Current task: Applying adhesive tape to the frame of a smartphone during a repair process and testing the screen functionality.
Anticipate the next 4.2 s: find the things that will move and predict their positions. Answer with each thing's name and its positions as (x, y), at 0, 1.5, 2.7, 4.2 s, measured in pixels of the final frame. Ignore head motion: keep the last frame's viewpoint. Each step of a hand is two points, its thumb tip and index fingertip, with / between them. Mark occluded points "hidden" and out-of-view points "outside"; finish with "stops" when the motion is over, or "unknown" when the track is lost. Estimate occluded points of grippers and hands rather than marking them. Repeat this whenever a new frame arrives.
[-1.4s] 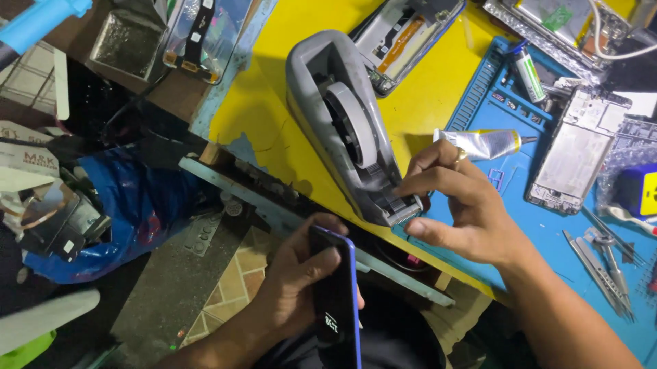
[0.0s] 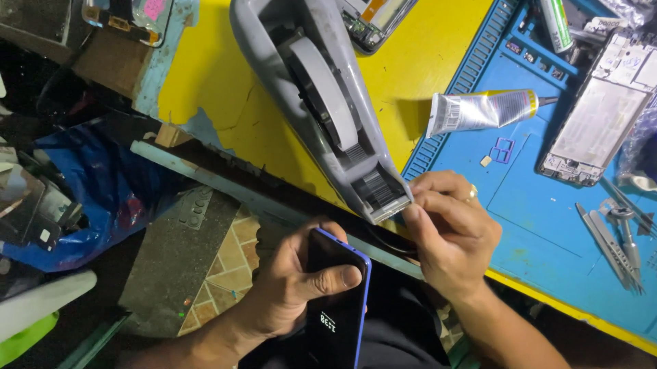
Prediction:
blue-framed smartphone: (337, 299) (354, 306) (356, 320) (315, 275)
strip of clear tape: (395, 211) (400, 295) hidden hidden
left hand: (358, 275)/(340, 250) (381, 293)/(365, 267) (366, 264)/(376, 297) (315, 248)/(318, 224)
right hand: (410, 205)/(407, 206) (411, 298)/(411, 303) (380, 292)/(384, 262) (405, 240)/(408, 239)

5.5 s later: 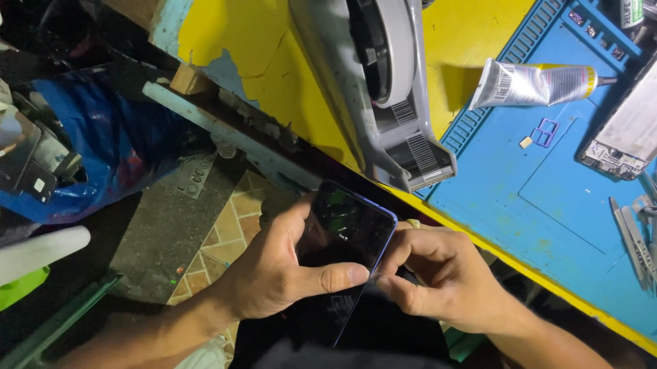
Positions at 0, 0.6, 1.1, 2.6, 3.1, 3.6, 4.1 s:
blue-framed smartphone: (342, 264) (337, 270) (336, 280) (319, 224) (330, 231) (333, 240) (324, 244)
strip of clear tape: hidden hidden hidden (438, 188) (434, 198) (388, 275) (350, 305)
left hand: (362, 270)/(369, 219) (356, 242)/(370, 219) (342, 216)/(361, 242) (321, 230)/(328, 197) (346, 265)/(345, 192) (346, 289)/(346, 201) (332, 306)/(344, 202)
right hand: (378, 281)/(384, 286) (376, 281)/(372, 282) (353, 258)/(367, 255) (447, 193)/(450, 189) (439, 206)/(432, 205) (397, 279)/(397, 286) (357, 311)/(367, 315)

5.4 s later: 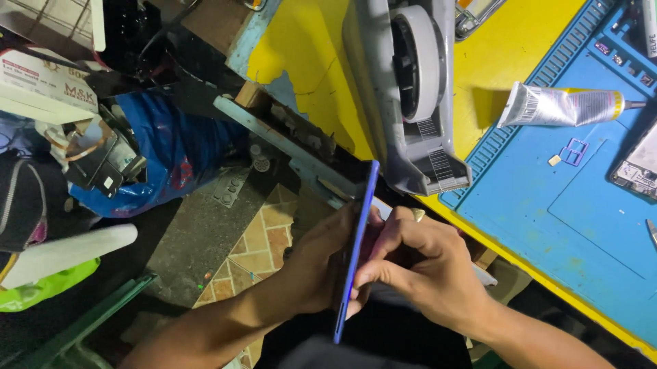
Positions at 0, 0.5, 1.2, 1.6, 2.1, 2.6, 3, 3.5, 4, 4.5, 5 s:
blue-framed smartphone: (354, 252) (353, 250) (353, 231) (383, 282) (395, 268) (394, 264) (391, 270) (413, 307) (432, 318) (440, 319) (461, 322)
strip of clear tape: hidden hidden hidden hidden (475, 189) (488, 210) (471, 202) (462, 326) (467, 346) (470, 348) hidden
left hand: (349, 214)/(381, 226) (344, 212)/(369, 227) (347, 237)/(344, 238) (375, 285)/(368, 274) (393, 270)/(380, 266) (404, 270)/(402, 260) (421, 295)/(397, 269) (435, 339)/(409, 304) (456, 359)/(413, 306) (461, 343)/(423, 310) (473, 349)/(454, 320)
right hand: (355, 276)/(373, 267) (361, 250)/(381, 243) (412, 205)/(450, 150) (474, 204)/(470, 167) (486, 189)/(490, 188) (498, 227)/(500, 223) (483, 198)/(474, 201) (470, 333)/(481, 336) (473, 352)/(483, 355) (476, 353)/(488, 358) (496, 348)/(490, 352)

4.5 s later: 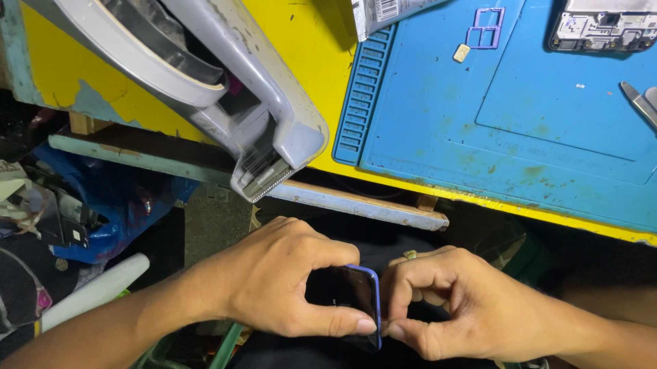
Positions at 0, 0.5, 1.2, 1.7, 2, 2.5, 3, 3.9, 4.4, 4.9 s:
blue-framed smartphone: (347, 302) (355, 309) (331, 311) (365, 287) (526, 192) (617, 144) (554, 160) (401, 79) (493, 108) (518, 109)
small SIM card: (462, 52) (462, 52) (462, 52) (462, 52) (462, 52) (462, 52) (462, 52) (459, 43) (581, 91) (589, 99)
left hand: (369, 327)/(331, 295) (364, 342)/(351, 306) (324, 339)/(337, 299) (357, 269)/(367, 253) (466, 135)/(483, 106) (441, 124)/(473, 113) (542, 150)/(531, 127) (445, 11)/outside (519, 147)/(503, 91) (532, 139)/(540, 71)
right hand: (390, 332)/(403, 335) (390, 335)/(392, 336) (334, 311)/(379, 284) (385, 233)/(413, 234) outside/(540, 232) outside (642, 141)/(606, 93) (501, 36)/outside (624, 48)/(637, 49) (625, 94)/(652, 68)

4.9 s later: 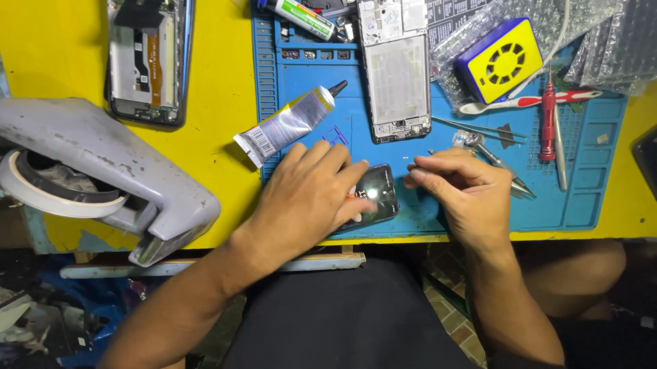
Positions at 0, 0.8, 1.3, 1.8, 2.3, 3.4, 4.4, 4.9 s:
blue-framed smartphone: (349, 201) (343, 193) (343, 193) (343, 193) (343, 193) (345, 202) (364, 217) (366, 216)
purple SIM tray: (336, 137) (363, 173) (383, 199) (377, 214) (381, 227) (419, 170) (399, 215) (393, 216)
small SIM card: (412, 169) (425, 168) (394, 197) (383, 215) hidden hidden hidden hidden
left hand: (372, 209)/(360, 173) (322, 139)/(325, 153) (379, 193)/(381, 185) (376, 202)/(385, 204) (377, 217)/(382, 222) (355, 219)/(343, 173) (348, 213)/(353, 227) (349, 213)/(352, 226)
right hand: (411, 175)/(417, 160) (431, 174)/(433, 158) (405, 208)/(405, 190) (389, 219)/(389, 207) (384, 233)/(387, 199) (433, 168)/(429, 172) (406, 218)/(403, 217) (403, 219)/(402, 215)

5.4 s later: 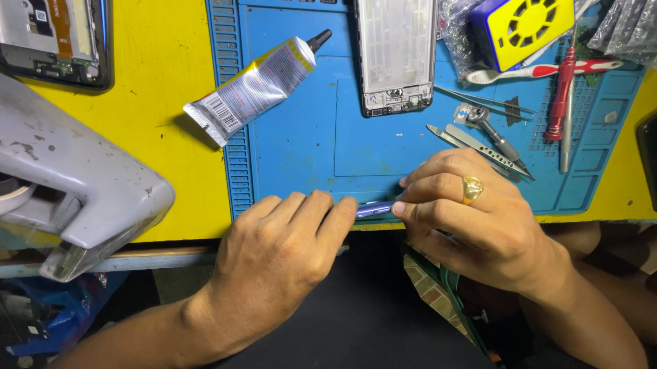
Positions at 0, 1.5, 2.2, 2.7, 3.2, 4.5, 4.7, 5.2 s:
blue-framed smartphone: (354, 211) (317, 192) (327, 196) (325, 215) (328, 248) (330, 251) stops
razor blade: (464, 114) (464, 114) (464, 110) (475, 120) (396, 251) (392, 260) stops
left hand: (330, 202)/(336, 219) (361, 225)/(290, 123) (346, 229)/(328, 130) (361, 251)/(345, 155) (359, 297)/(360, 189) (356, 295)/(359, 195) stops
right hand: (397, 214)/(408, 216) (329, 306)/(316, 186) (474, 119)/(477, 102) (485, 127)/(486, 107) (409, 252)/(401, 235) (402, 264)/(400, 247) stops

